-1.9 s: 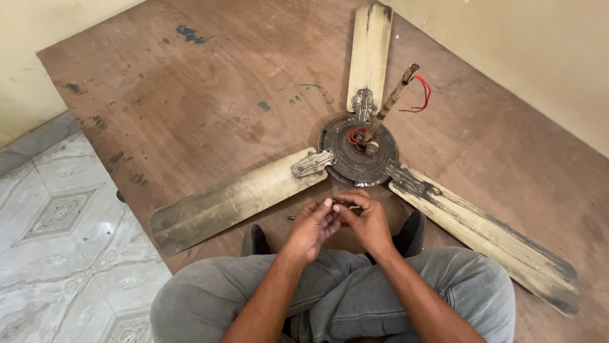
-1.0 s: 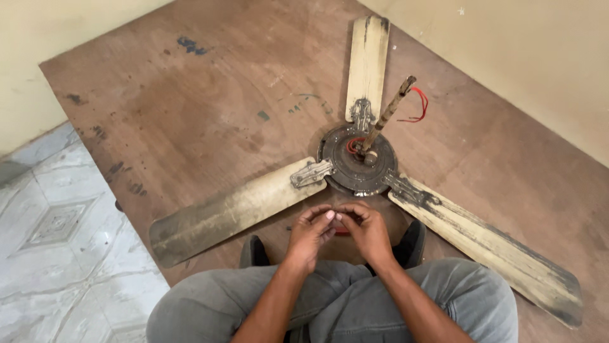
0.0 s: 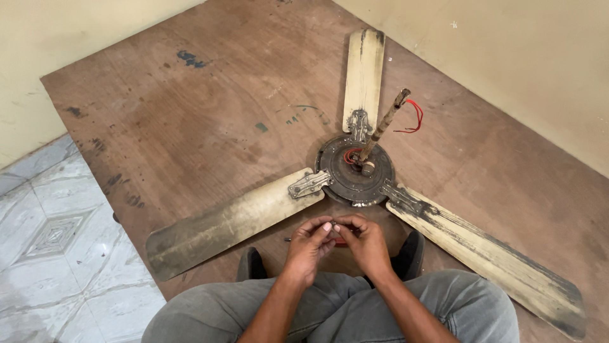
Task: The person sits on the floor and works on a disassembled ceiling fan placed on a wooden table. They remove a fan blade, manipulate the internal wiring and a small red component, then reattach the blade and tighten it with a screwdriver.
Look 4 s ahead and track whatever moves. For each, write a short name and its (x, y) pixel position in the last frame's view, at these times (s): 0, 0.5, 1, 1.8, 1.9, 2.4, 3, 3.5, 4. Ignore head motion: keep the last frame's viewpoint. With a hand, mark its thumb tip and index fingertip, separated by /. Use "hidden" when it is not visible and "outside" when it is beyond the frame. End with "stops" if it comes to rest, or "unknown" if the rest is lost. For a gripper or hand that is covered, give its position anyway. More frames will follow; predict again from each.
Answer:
small metal screw: (333, 224) (333, 223) (335, 226) (335, 224) (336, 224) (334, 225) (333, 226) (353, 217) (513, 319)
left hand: (328, 225)/(330, 220) (327, 222)/(330, 223) (330, 225)/(335, 228) (329, 225)/(331, 223) (329, 225)/(331, 223) (328, 222)/(332, 224) (327, 221)/(333, 225) (318, 220)/(330, 219) (313, 220)/(321, 219)
right hand: (338, 227)/(336, 221) (338, 227)/(336, 221) (339, 228)/(337, 221) (337, 230)/(335, 219) (337, 229)/(335, 219) (335, 231)/(333, 220) (335, 232)/(336, 223) (361, 225)/(360, 215) (514, 317)/(515, 310)

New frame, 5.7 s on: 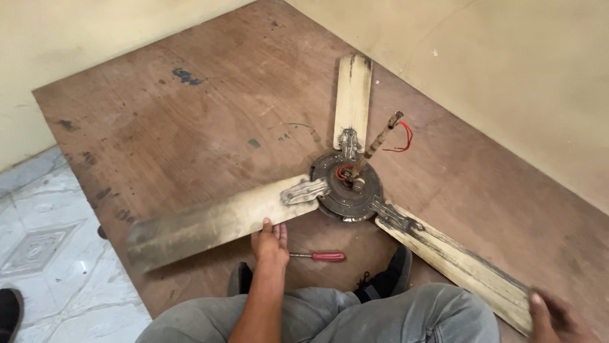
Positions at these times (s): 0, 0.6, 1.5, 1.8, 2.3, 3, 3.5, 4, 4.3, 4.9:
cream fan blade with metal bracket: (226, 220) (236, 188) (229, 184) (228, 169) (227, 169) (249, 174) (235, 174) (166, 182) (171, 174) (163, 182)
left hand: (267, 220)/(263, 215) (276, 206)/(274, 202) (276, 205)/(276, 202) (270, 202)/(272, 186) (285, 205)/(279, 188) (284, 201)/(292, 201) (261, 215)/(257, 205) (186, 223)/(178, 226) (193, 206)/(171, 207) (323, 190)/(322, 192)
right hand: (532, 307)/(537, 295) (361, 200)/(354, 198) (356, 202)/(352, 196) (354, 206)/(352, 202) (358, 200)/(353, 192) (349, 214)/(346, 204) (324, 238)/(314, 211) (336, 241)/(335, 222) (353, 224)/(360, 208) (352, 219)/(365, 198)

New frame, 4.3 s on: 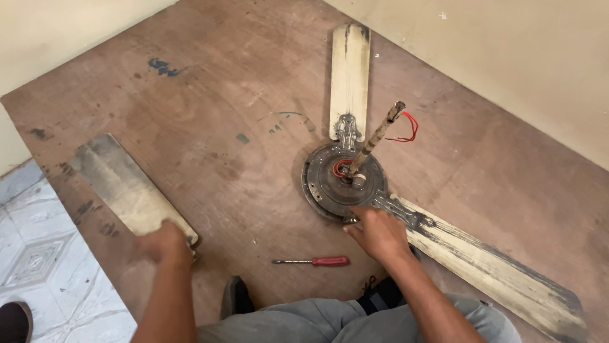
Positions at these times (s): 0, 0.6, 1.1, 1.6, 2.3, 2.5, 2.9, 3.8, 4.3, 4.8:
cream fan blade with metal bracket: (130, 192) (119, 198) stops
ceiling fan with downrod and two blades: (344, 182) (341, 181) (340, 191) (345, 196) (337, 215) (345, 210) (348, 208) (347, 201) stops
red-handled screwdriver: (316, 261) (316, 261) (316, 261) (316, 261) (316, 261) (316, 261) (316, 261) (323, 272) (344, 207) (313, 190)
left hand: (167, 220)/(141, 224) (313, 186)/(311, 187) (327, 214)/(321, 215) (340, 221)/(333, 222) (347, 251)/(344, 256) (308, 248)/(310, 257) (272, 257)/(269, 251) (276, 239)/(273, 231) (309, 229)/(303, 199) (315, 206)/(313, 186)
right hand: (347, 231)/(353, 210) (345, 223)/(359, 196) (349, 235)/(366, 202) (367, 218)/(374, 214) (370, 220)/(374, 203) (381, 212)/(390, 203) (380, 213)/(388, 217) (345, 272)/(345, 264) (346, 211)/(345, 198) (324, 203)/(320, 182)

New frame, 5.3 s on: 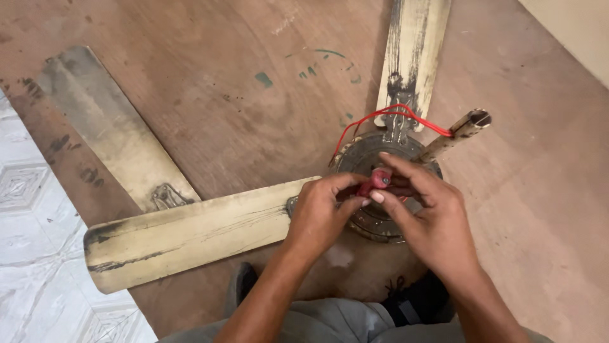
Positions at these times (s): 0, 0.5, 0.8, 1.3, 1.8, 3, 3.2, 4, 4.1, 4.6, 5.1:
red-handled screwdriver: (375, 182) (366, 195) (364, 200) (360, 221) (365, 242) (355, 255) (358, 261) (362, 259) stops
left hand: (367, 202)/(367, 182) (366, 203)/(365, 184) (367, 203)/(366, 176) (372, 199)/(381, 171) (372, 203)/(383, 179) (364, 204)/(364, 176) (364, 205)/(366, 173) (364, 206)/(364, 178) stops
right hand: (379, 197)/(382, 163) (373, 196)/(373, 169) (370, 198)/(368, 170) (455, 177)/(538, 148) (437, 157)/(480, 133) (364, 201)/(369, 184) stops

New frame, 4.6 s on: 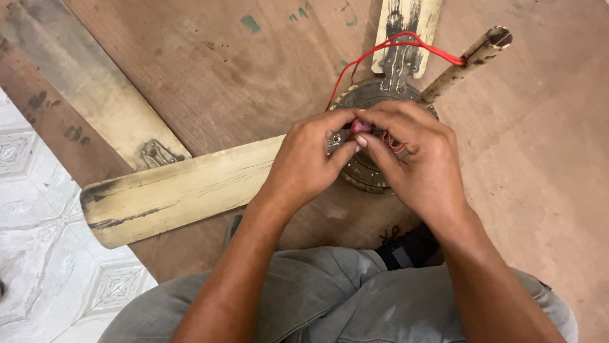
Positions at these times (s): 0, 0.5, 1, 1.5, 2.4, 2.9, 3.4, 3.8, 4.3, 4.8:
ceiling fan with downrod and two blades: (382, 135) (382, 135) (382, 135) (382, 135) (382, 135) (382, 135) (382, 135) (382, 135) (391, 139) (394, 139)
red-handled screwdriver: (359, 127) (359, 130) (361, 132) (362, 136) (366, 134) (361, 141) (365, 140) (368, 140) stops
left hand: (358, 144)/(359, 114) (357, 142)/(359, 116) (357, 145)/(358, 119) (357, 149)/(360, 121) (360, 144)/(379, 113) (359, 156)/(368, 123) (360, 147)/(371, 119) (363, 151)/(377, 126) (370, 154)/(377, 131) (365, 148)/(378, 121)
right hand: (362, 138)/(361, 112) (360, 139)/(362, 114) (363, 144)/(361, 114) (358, 143)/(361, 117) (400, 197)/(401, 169) (428, 211)/(431, 193) (423, 207)/(427, 189) (432, 8)/outside (399, 14)/(429, 23) outside/(438, 15)

